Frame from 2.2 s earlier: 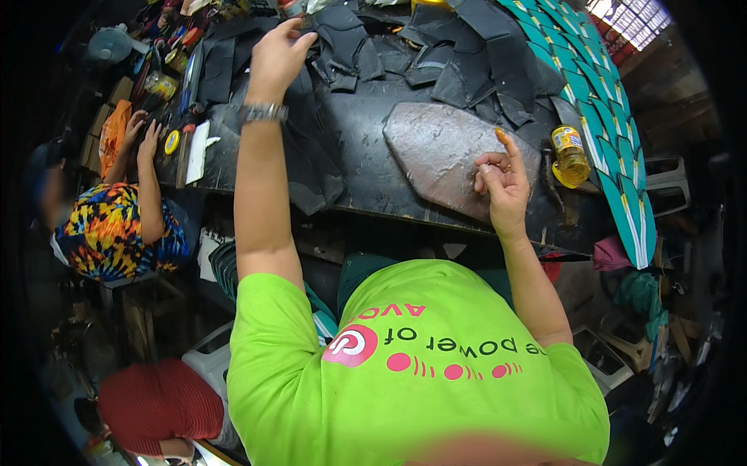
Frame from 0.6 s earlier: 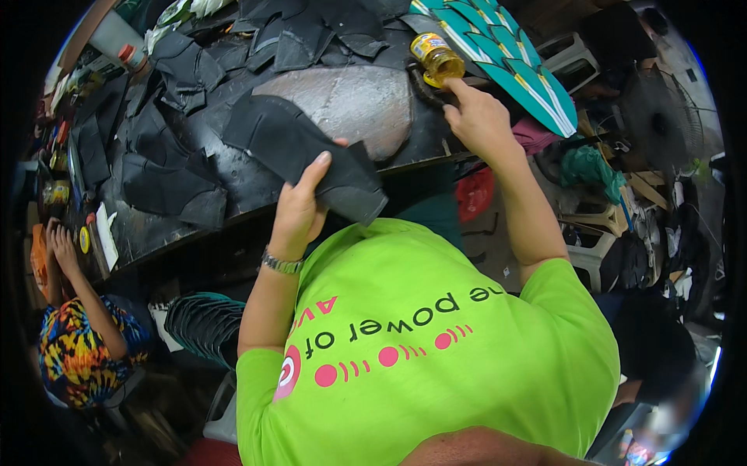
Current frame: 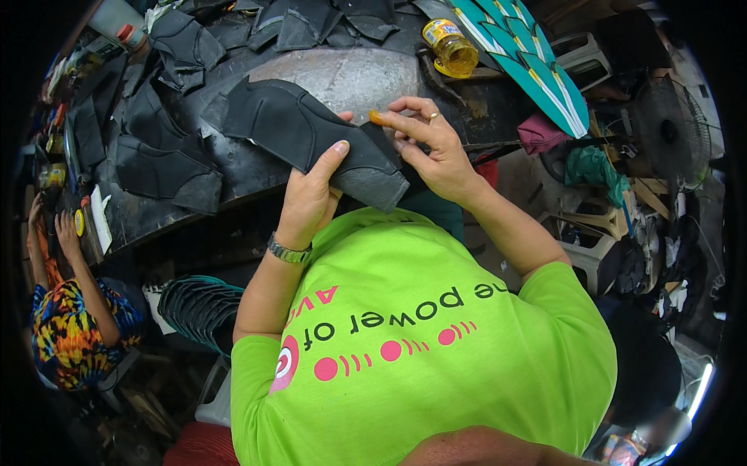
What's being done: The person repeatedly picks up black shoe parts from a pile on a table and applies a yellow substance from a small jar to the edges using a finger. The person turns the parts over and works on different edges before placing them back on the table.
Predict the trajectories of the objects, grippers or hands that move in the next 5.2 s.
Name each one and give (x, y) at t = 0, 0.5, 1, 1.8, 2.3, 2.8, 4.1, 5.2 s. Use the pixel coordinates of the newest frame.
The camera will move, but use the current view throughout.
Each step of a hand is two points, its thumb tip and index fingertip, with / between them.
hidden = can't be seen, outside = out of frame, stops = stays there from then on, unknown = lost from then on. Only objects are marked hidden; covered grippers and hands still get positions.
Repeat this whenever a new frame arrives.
black shoe upper piece: (310, 137) (312, 132) (321, 130) (320, 118) (318, 118) (318, 113) (330, 126) (308, 125)
left hand: (344, 144)/(350, 117) (340, 136)/(345, 110) (320, 134)/(342, 114) (326, 110)/(343, 100) (329, 110)/(347, 101) (336, 113)/(349, 108) (352, 146)/(353, 169) (343, 148)/(344, 165)
right hand: (399, 145)/(378, 121) (421, 165)/(403, 156) (419, 129)/(428, 77) (425, 119)/(406, 96) (413, 125)/(384, 113) (407, 153)/(380, 155) (388, 147)/(409, 79) (400, 133)/(377, 111)

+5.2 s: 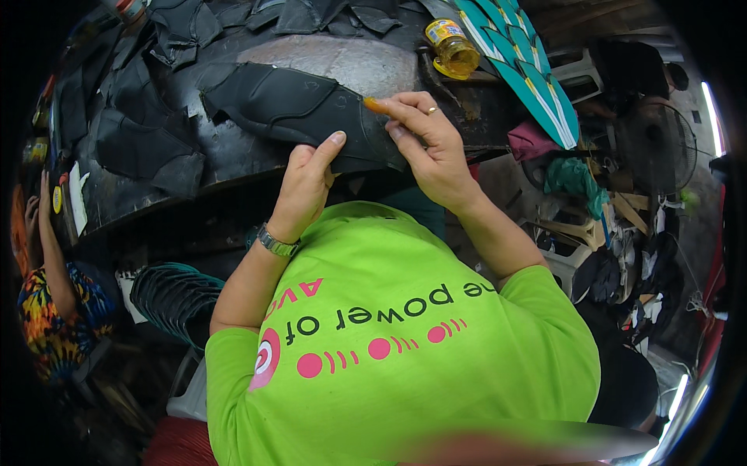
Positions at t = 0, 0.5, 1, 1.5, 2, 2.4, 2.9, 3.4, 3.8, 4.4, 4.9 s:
black shoe upper piece: (301, 111) (297, 109) (297, 106) (298, 100) (316, 87) (312, 113) (313, 103) (316, 100) (315, 96) (311, 97) (264, 70)
left hand: (333, 138)/(333, 155) (330, 136)/(344, 131) (329, 130)/(348, 132) (331, 123)/(353, 127) (311, 88)/(322, 86) (335, 146)/(345, 114) (344, 108)/(359, 105) (343, 100)/(355, 96) (347, 98)/(360, 94) (355, 115)/(360, 102) (300, 113)/(291, 101)
right hand: (395, 127)/(375, 102) (379, 130)/(356, 107) (381, 153)/(361, 144) (392, 160)/(377, 166) (462, 110)/(458, 88) (446, 95)/(456, 67) (429, 135)/(418, 114) (434, 140)/(432, 113) (414, 144)/(407, 111) (400, 180)/(378, 167) (398, 88)/(422, 40)

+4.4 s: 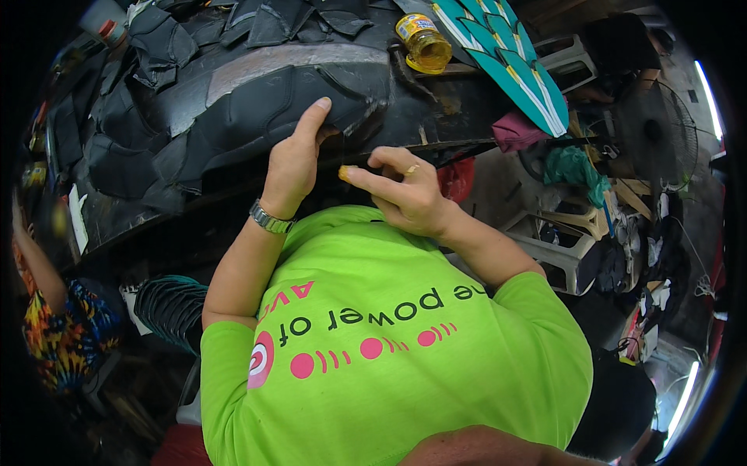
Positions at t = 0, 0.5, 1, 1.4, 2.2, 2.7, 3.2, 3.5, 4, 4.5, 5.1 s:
black shoe upper piece: (284, 107) (216, 86) (116, 20) (158, 6) (142, 33) stops
black shoe upper piece: (128, 172) (128, 172) (128, 172) (128, 172) (128, 172) (128, 172) (243, 137) (243, 147) (279, 139) (282, 139) (285, 136)
left hand: (327, 121)/(333, 107) (271, 125)/(262, 114) (167, 3)/(163, 4) (182, 6)/(176, 12) (146, 162)/(94, 179) (136, 173)/(94, 185) (249, 146)/(235, 132) (242, 154)/(246, 133) (303, 149)/(318, 126) (303, 151)/(320, 126) (305, 140)/(319, 120)
right hand: (377, 183)/(349, 172) (367, 89)/(385, 38) (339, 82)/(353, 37) (339, 84)/(352, 41) (336, 89)/(346, 42) (367, 130)/(360, 90) (414, 88)/(428, 53) (414, 82)/(429, 55) (388, 139)/(366, 121) (375, 139)/(351, 120) (404, 152)/(389, 138)

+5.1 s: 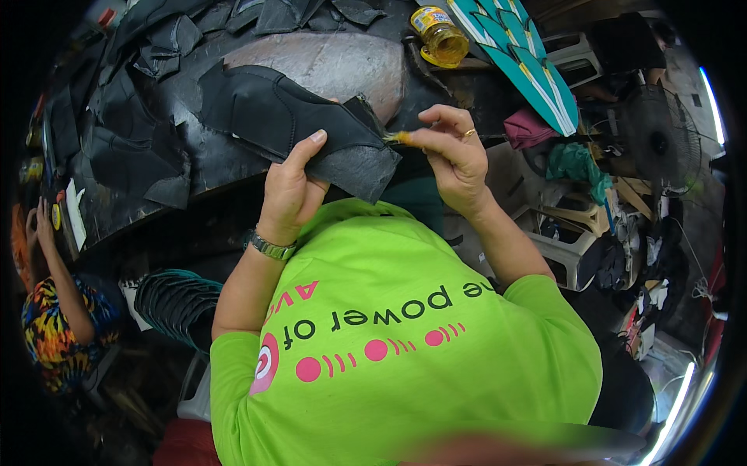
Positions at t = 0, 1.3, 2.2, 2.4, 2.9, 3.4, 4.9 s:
black shoe upper piece: (298, 126) (292, 128) (287, 122) (290, 123) (285, 120) (282, 121) (323, 117)
left hand: (317, 131)/(332, 110) (262, 114)/(310, 92) (301, 124)/(320, 109) (302, 127)/(322, 113) (301, 122)/(329, 105) (297, 118)/(328, 103) (386, 210)/(376, 192)
right hand: (419, 146)/(407, 131) (456, 104)/(448, 79) (398, 127)/(395, 89) (382, 124)/(381, 82) (361, 140)/(362, 97) (351, 167)/(345, 127) (412, 122)/(445, 77)

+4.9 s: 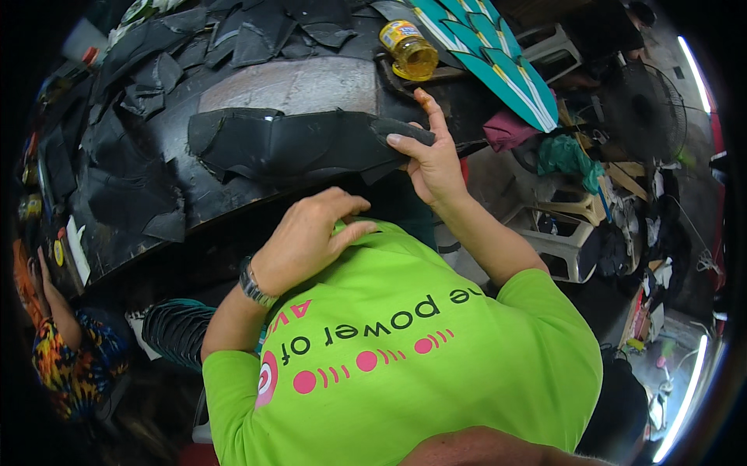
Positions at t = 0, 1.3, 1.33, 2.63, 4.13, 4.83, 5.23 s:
black shoe upper piece: (306, 142) (281, 146) (281, 146) (270, 147) (301, 132) (305, 120) (301, 124)
left hand: (372, 228)/(361, 211) (314, 168)/(338, 170) (314, 167)/(338, 170) (296, 166)/(327, 162) (317, 135)/(330, 139) (331, 121)/(349, 120) (330, 126)/(344, 124)
right hand: (390, 139)/(419, 89) (407, 140)/(392, 118) (393, 158)/(373, 137) (354, 173)/(331, 170) (421, 89)/(417, 64) (410, 165)/(407, 120) (388, 184)/(387, 128)

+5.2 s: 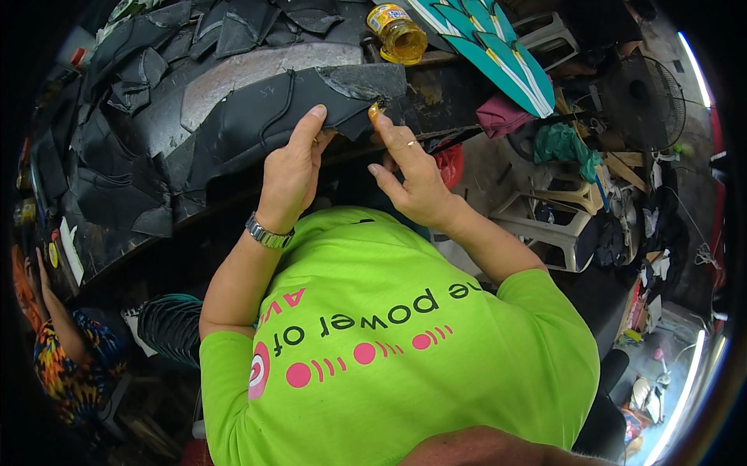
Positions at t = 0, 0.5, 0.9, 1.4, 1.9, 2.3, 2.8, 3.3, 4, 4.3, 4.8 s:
black shoe upper piece: (286, 112) (280, 111) (242, 75) (109, 90) (107, 65) (105, 66) (101, 79) stops
black shoe upper piece: (120, 200) (120, 200) (120, 200) (120, 200) (120, 200) (120, 200) (120, 200) (120, 200) (132, 198) (134, 193) (124, 196)
left hand: (315, 113)/(330, 110) (311, 112)/(323, 108) (301, 133)/(285, 102) (115, 103)/(107, 94) (96, 65)/(98, 52) (93, 60)/(94, 53) (63, 135)/(37, 143) (111, 183)/(92, 202) (133, 211)/(112, 233) (153, 222)/(125, 226) (162, 218)/(134, 216)
right hand: (377, 171)/(374, 114) (375, 179)/(343, 164) (396, 152)/(386, 92) (284, 75)/(286, 29) (288, 77)/(296, 30) (291, 76)/(299, 28) (290, 80)/(296, 29) (138, 136)/(119, 81) (122, 151)/(85, 134) (116, 165)/(76, 139) (141, 179)/(90, 170)

